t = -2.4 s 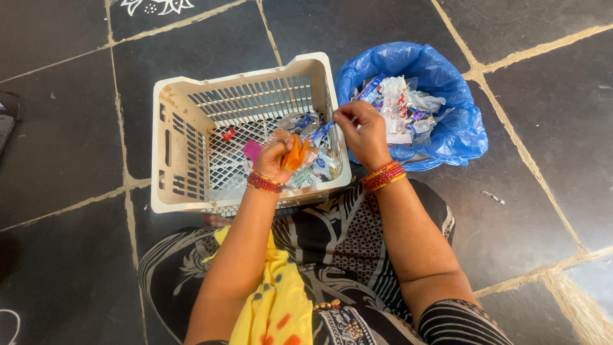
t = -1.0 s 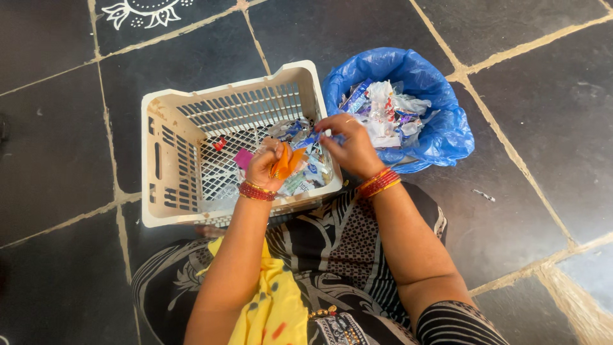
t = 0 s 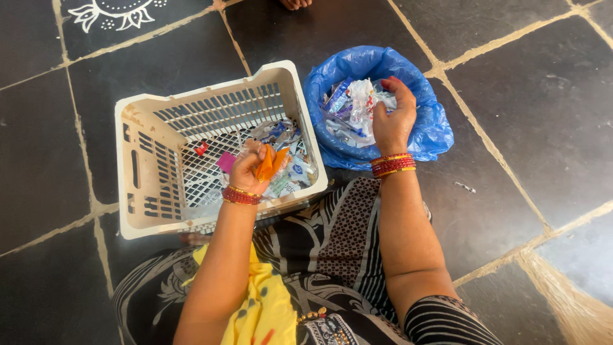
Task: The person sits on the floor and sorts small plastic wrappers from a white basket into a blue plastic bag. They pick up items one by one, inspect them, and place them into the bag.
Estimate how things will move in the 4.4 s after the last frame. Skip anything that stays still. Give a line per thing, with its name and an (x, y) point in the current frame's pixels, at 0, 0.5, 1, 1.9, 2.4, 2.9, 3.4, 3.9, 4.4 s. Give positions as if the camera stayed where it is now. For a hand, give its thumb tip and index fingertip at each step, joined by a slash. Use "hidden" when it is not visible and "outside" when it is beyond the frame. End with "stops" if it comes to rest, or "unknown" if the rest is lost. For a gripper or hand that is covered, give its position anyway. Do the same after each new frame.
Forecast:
orange wrapper: (271, 163) (273, 160) (276, 157) (300, 135) (342, 124) stops
pale pinkish wrapper: (252, 147) (256, 145) (257, 140) (259, 140) (276, 148) (307, 117) (371, 141) stops
left hand: (260, 157)/(257, 153) (262, 157)/(263, 153) (265, 155)/(265, 142) (274, 151)/(275, 145) (283, 156)/(289, 143) (284, 152)/(297, 158) (257, 140)/(272, 145) (258, 142)/(270, 144) (259, 141)/(265, 142)
right hand: (379, 104)/(382, 86) (323, 120)/(323, 114) (278, 171)/(277, 144) (311, 128)/(309, 122) (294, 146)/(292, 122) (329, 121)/(327, 114) (285, 167)/(286, 148) (336, 116)/(334, 111) (297, 174)/(297, 169)

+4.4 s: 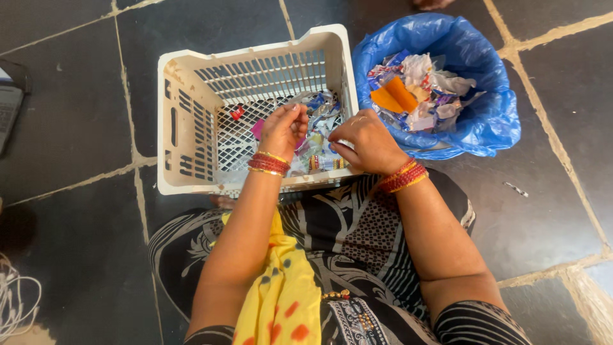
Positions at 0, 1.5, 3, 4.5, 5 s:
translucent bubble wrap piece: (231, 177) (246, 187) (310, 128) (393, 106) (389, 104)
left hand: (295, 107)/(301, 109) (267, 192)/(258, 175) (313, 151)/(294, 118) (241, 162)/(245, 149) (273, 169)/(296, 125)
right hand: (334, 148)/(334, 143) (331, 160)/(329, 154) (326, 144)/(329, 132) (418, 124)/(406, 122) (399, 115)/(407, 114)

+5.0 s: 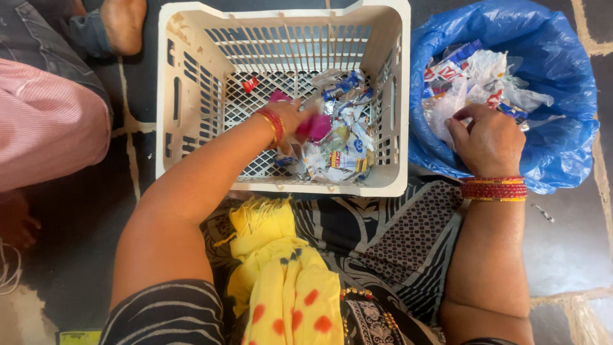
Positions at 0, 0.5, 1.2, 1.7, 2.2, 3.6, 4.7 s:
translucent bubble wrap piece: (443, 110) (462, 105) (481, 110) (474, 146) (510, 156) stops
bunch of mixed crumpled wrappers: (340, 151) (360, 143) (351, 111) (348, 99) (340, 107) (338, 105) (345, 108)
white wrapper with blue logo: (358, 146) hidden hidden hidden hidden hidden (385, 123)
left hand: (285, 156)/(317, 107) (346, 174)/(363, 180) (354, 109)/(360, 101) (335, 99)/(337, 92) (330, 98)/(334, 91) (347, 105)/(350, 99) (348, 116)/(360, 109)
right hand: (448, 121)/(458, 120) (449, 118)/(456, 114) (457, 116)/(461, 113) (468, 108)/(472, 101) (365, 147)/(366, 131) (399, 114)/(405, 106) (408, 125)/(410, 119)

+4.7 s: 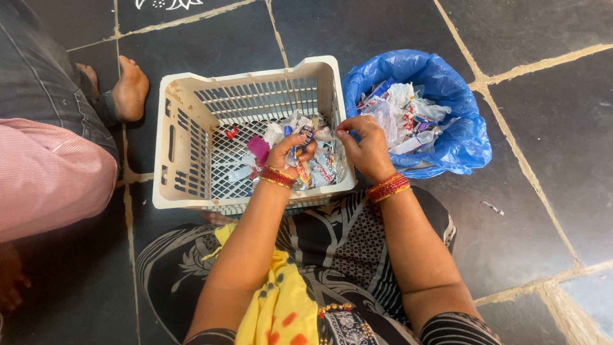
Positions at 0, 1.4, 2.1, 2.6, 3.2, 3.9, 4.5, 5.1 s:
bunch of mixed crumpled wrappers: (302, 134) (308, 144) (295, 135) (300, 135) (311, 140) (308, 142) (310, 144) (312, 146)
white wrapper with blue logo: (326, 134) (368, 97) stops
small tan scrap: hidden (337, 135) (388, 121) hidden hidden hidden hidden hidden
white plastic scrap: hidden hidden hidden hidden (328, 132) (351, 118) (372, 116) (395, 114)
cream wrapper scrap: hidden (290, 136) (283, 134) (278, 132) (302, 140) (301, 140) (303, 143) (305, 146)
left hand: (301, 135)/(310, 131) (316, 148)/(322, 150) (293, 138)/(311, 133) (306, 135)/(314, 124) (330, 147)/(328, 127) (329, 147)/(327, 134) (326, 150)/(326, 139) (326, 153)/(322, 142)
right hand: (341, 133)/(341, 129) (343, 127)/(344, 120) (322, 150)/(319, 138) (383, 107)/(385, 98) (366, 118)/(366, 110) (366, 113)/(369, 111) (358, 125)/(355, 114) (335, 142)/(333, 135)

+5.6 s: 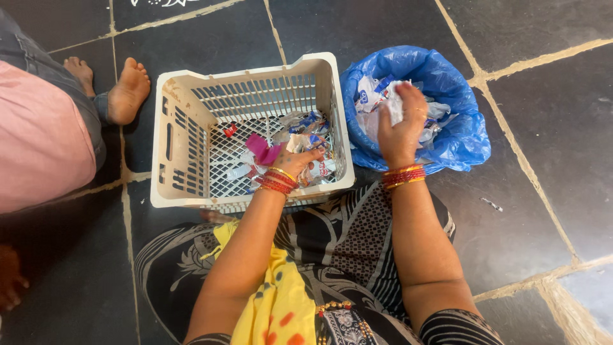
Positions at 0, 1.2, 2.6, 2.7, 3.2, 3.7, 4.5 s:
bunch of mixed crumpled wrappers: (304, 145) (304, 146) (305, 148) (305, 147) (303, 146) (306, 148) (317, 156)
long translucent plastic strip: hidden hidden (351, 119) (359, 114) (427, 93) stops
cream wrapper scrap: (298, 143) (298, 143) (299, 145) (299, 145) (298, 143) (303, 146) (329, 125)
left hand: (322, 150)/(309, 141) (321, 151)/(321, 143) (325, 154)/(323, 147) (325, 155)/(323, 147) (324, 150)/(323, 143) (328, 155)/(325, 142) (332, 159)/(334, 155)
right hand: (382, 107)/(391, 92) (406, 93)/(414, 83) (384, 97)/(380, 100) (403, 94)/(398, 95) (369, 106)/(370, 104) (323, 143)/(322, 137) (338, 120)/(336, 118)

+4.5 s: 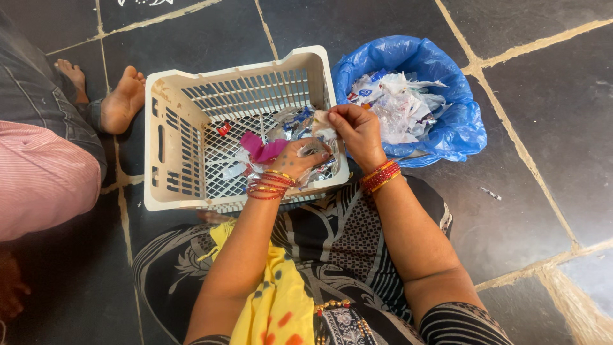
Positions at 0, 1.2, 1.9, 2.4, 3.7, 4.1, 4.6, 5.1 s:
cream wrapper scrap: (323, 121) (383, 92) hidden hidden hidden hidden hidden hidden
clear crinkled wrapper: (311, 149) (315, 135) (372, 94) (391, 107) (391, 107) (391, 107) hidden hidden
crumpled white wrapper: hidden hidden hidden hidden hidden (313, 139) (369, 99) (388, 102)
left hand: (327, 155)/(328, 151) (322, 156)/(323, 155) (325, 161)/(327, 152) (319, 149)/(323, 153) (291, 127)/(303, 141) (304, 130)/(314, 145) (308, 134)/(319, 140) (289, 123)/(311, 129)
right hand: (331, 115)/(329, 114) (322, 130)/(322, 124) (377, 97)/(387, 80) (318, 153)/(315, 143) (303, 160)/(300, 141) (324, 131)/(325, 125) (379, 101)/(384, 85) (328, 132)/(325, 124)

